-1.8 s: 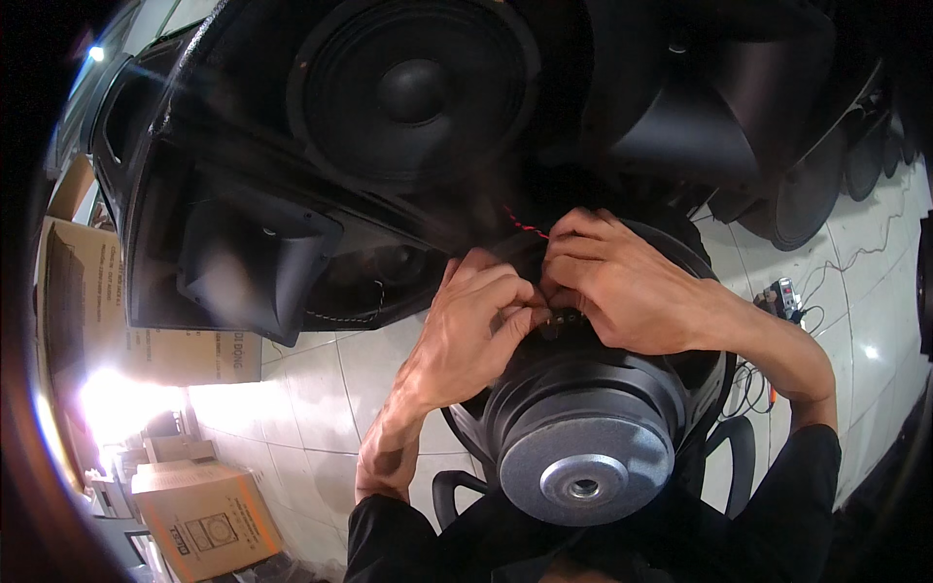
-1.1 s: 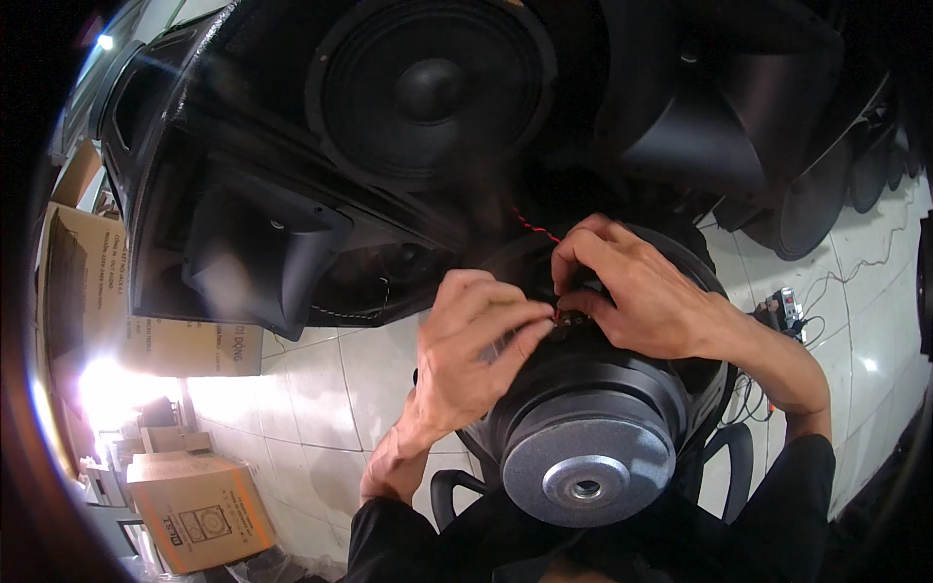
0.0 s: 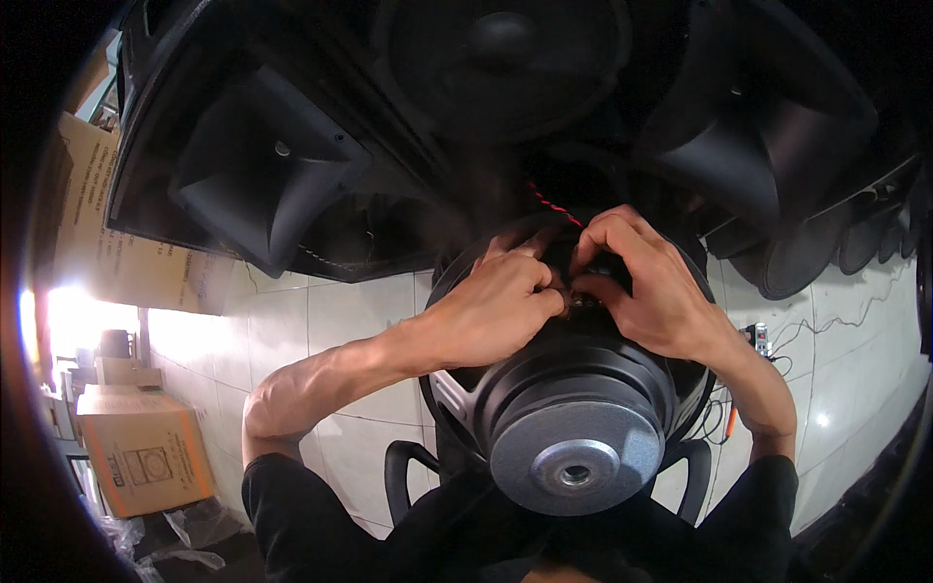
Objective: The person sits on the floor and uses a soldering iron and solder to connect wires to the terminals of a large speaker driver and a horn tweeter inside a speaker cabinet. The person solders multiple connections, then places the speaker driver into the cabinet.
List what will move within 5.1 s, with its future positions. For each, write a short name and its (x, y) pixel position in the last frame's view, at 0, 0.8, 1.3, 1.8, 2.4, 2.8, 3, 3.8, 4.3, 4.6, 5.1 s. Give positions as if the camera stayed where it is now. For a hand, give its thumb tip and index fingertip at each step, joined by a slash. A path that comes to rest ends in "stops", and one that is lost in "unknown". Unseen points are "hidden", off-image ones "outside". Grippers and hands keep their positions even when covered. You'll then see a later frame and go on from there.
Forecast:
left hand: (550, 307)/(546, 298) (543, 307)/(566, 296) (539, 309)/(554, 297) (542, 315)/(547, 298) (546, 312)/(532, 301) (551, 314)/(536, 304) (547, 314)/(549, 294) (548, 317)/(546, 301) (553, 308)/(546, 299) (556, 307)/(551, 297) (469, 249)/(476, 237)
right hand: (590, 285)/(589, 255) (592, 282)/(589, 257) (593, 283)/(591, 259) (589, 287)/(589, 262) (587, 285)/(586, 260) (582, 288)/(582, 262) (581, 286)/(582, 263) (582, 284)/(581, 260) (581, 287)/(583, 264) (591, 284)/(581, 261) (627, 261)/(619, 242)

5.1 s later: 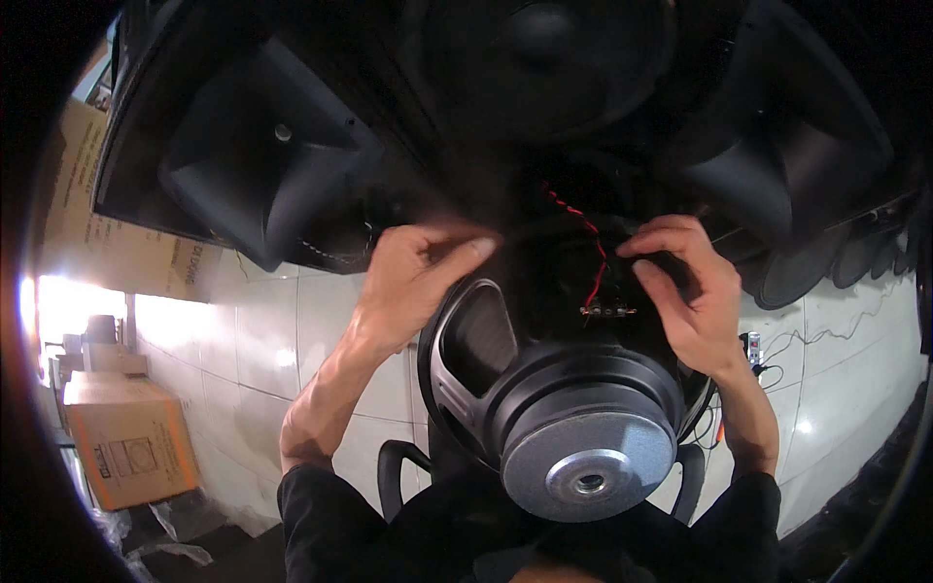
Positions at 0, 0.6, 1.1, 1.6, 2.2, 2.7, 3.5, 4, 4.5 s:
blue spool of solder wire: (404, 340) (400, 337) (360, 329) (309, 297) (460, 287) (532, 291) (550, 286) (553, 285) (562, 285)
orange and grey soldering iron: (722, 430) (722, 430) (722, 430) (716, 409) (779, 441) (738, 383) (729, 395) stops
left hand: (481, 248)/(487, 235) (386, 323)/(390, 330) (371, 299)/(376, 297) (297, 284)/(310, 272) (446, 273)/(462, 250) (549, 300)/(539, 270) (564, 312)/(559, 269) (570, 311)/(557, 268) (573, 317)/(564, 271)
right hand: (643, 270)/(638, 251) (756, 286)/(753, 270) (782, 328)/(785, 313) (720, 434)/(718, 411) (777, 465)/(789, 453) (785, 411)/(770, 386) (766, 429)/(759, 396) (760, 433)/(756, 405) (756, 440)/(755, 414)

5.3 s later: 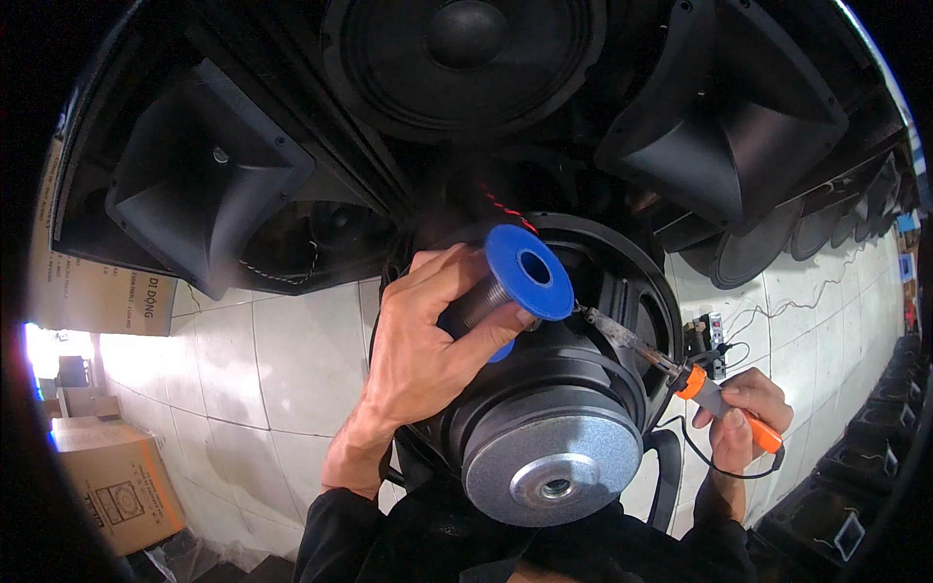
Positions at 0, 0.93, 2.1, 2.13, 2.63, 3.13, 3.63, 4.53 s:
blue spool of solder wire: (507, 290) (497, 300) (474, 294) (470, 297) (464, 290) (452, 295) (455, 296) (446, 305)
orange and grey soldering iron: (691, 382) (678, 404) (671, 413) (670, 415) (688, 391) (681, 394) (682, 395) (665, 377)
left hand: (528, 322)/(509, 276) (519, 335)/(501, 282) (497, 319)/(480, 277) (494, 320)/(477, 280) (490, 312)/(463, 279) (475, 315)/(448, 284) (478, 318)/(451, 285) (462, 322)/(447, 292)
right hand: (730, 418)/(722, 396) (701, 451)/(705, 429) (688, 458)/(684, 452) (688, 459)/(684, 453) (714, 438)/(712, 420) (704, 446)/(706, 428) (708, 444)/(707, 427) (706, 423)/(699, 394)

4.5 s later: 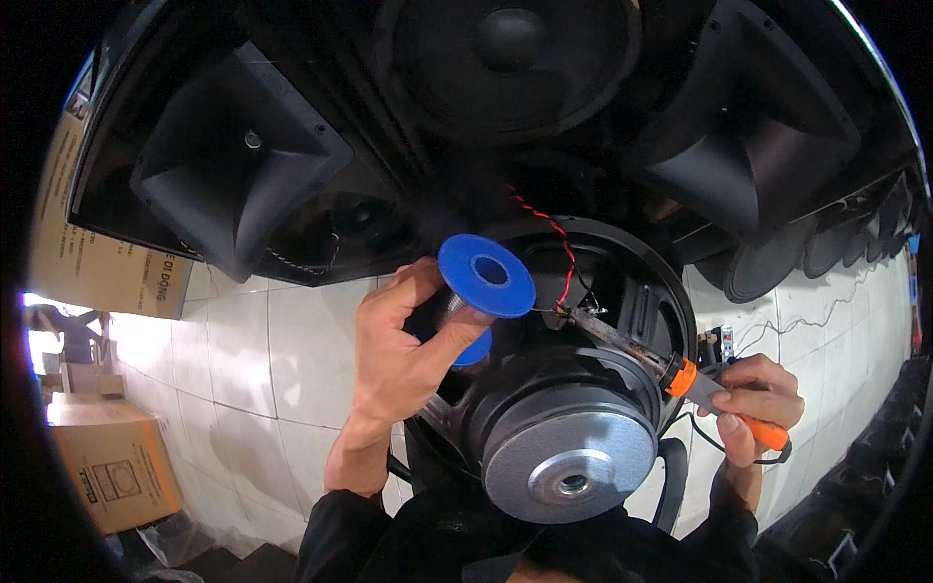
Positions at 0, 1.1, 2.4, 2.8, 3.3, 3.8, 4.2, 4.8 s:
left hand: (492, 313)/(477, 284) (501, 325)/(489, 282) (506, 328)/(492, 286) (507, 327)/(493, 285) (510, 330)/(498, 285) (509, 332)/(493, 287) (508, 332)/(497, 287) (490, 335)/(475, 290)
right hand: (718, 424)/(712, 396) (716, 425)/(709, 399) (726, 416)/(718, 390) (724, 426)/(712, 401) (715, 435)/(706, 412) (712, 431)/(711, 406) (709, 436)/(708, 414) (701, 442)/(694, 433)

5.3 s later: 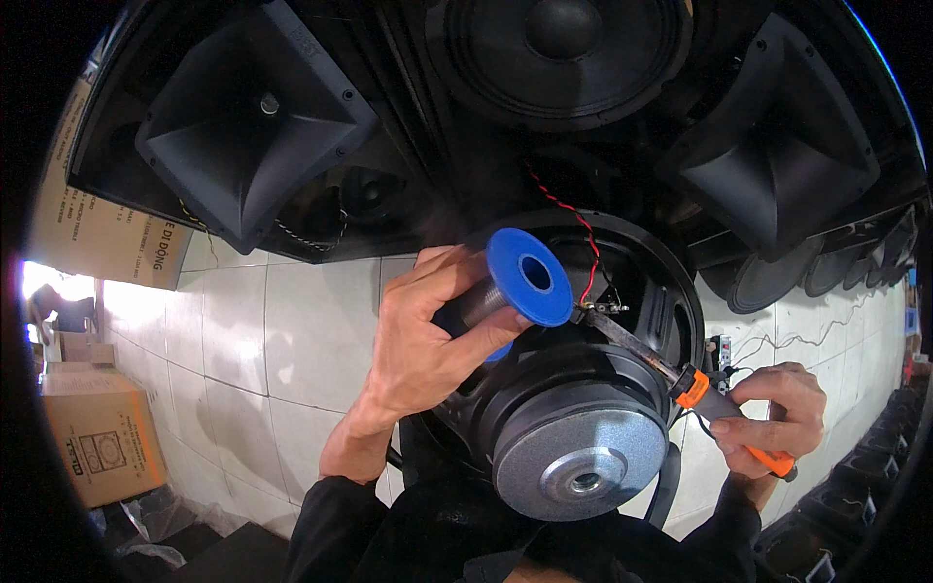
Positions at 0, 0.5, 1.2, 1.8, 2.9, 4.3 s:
blue spool of solder wire: (510, 291) (508, 290) (496, 289) (323, 280) (318, 298) (517, 300)
orange and grey soldering iron: (692, 389) (692, 386) (698, 378) (751, 373) (766, 390) (698, 372)
left hand: (528, 326)/(514, 278) (532, 324)/(510, 281) (509, 317)/(496, 275) (298, 279)/(316, 263) (311, 300)/(312, 272) (515, 331)/(531, 281)
right hand: (716, 434)/(714, 425) (716, 431)/(716, 425) (728, 422)/(725, 413) (773, 428)/(773, 400) (797, 428)/(791, 404) (747, 411)/(737, 379)

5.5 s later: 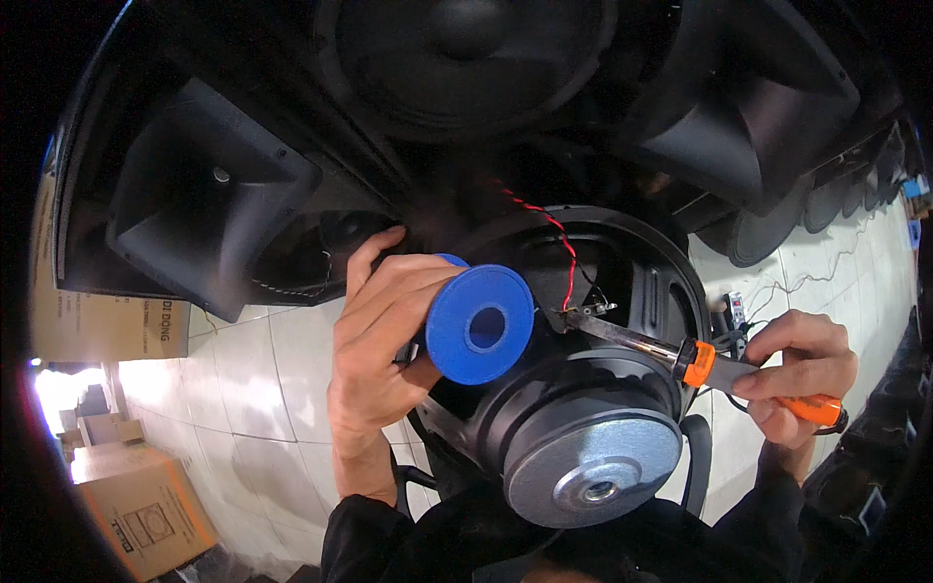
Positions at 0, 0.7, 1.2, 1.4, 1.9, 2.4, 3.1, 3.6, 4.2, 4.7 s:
blue spool of solder wire: (469, 319) (451, 329) (450, 329) (435, 325) (280, 336) (359, 353) (379, 354) (392, 355) hidden hidden
orange and grey soldering iron: (697, 363) (703, 354) (702, 354) (718, 351) (780, 340) (816, 332) (743, 371) hidden hidden hidden
left hand: (476, 333)/(473, 289) (464, 343)/(449, 301) (469, 345)/(448, 300) (446, 335)/(423, 292) (272, 339)/(261, 318) (343, 350)/(354, 341) (351, 360)/(361, 356) (400, 345)/(402, 355) (384, 344)/(372, 365) (378, 344)/(362, 350)
right hand: (748, 406)/(737, 382) (755, 393)/(744, 365) (754, 394)/(744, 366) (767, 393)/(756, 366) (820, 378)/(814, 348) (828, 367)/(823, 346) (757, 388)/(750, 383) (674, 308)/(673, 307) (659, 315)/(659, 317) (663, 319)/(663, 323)

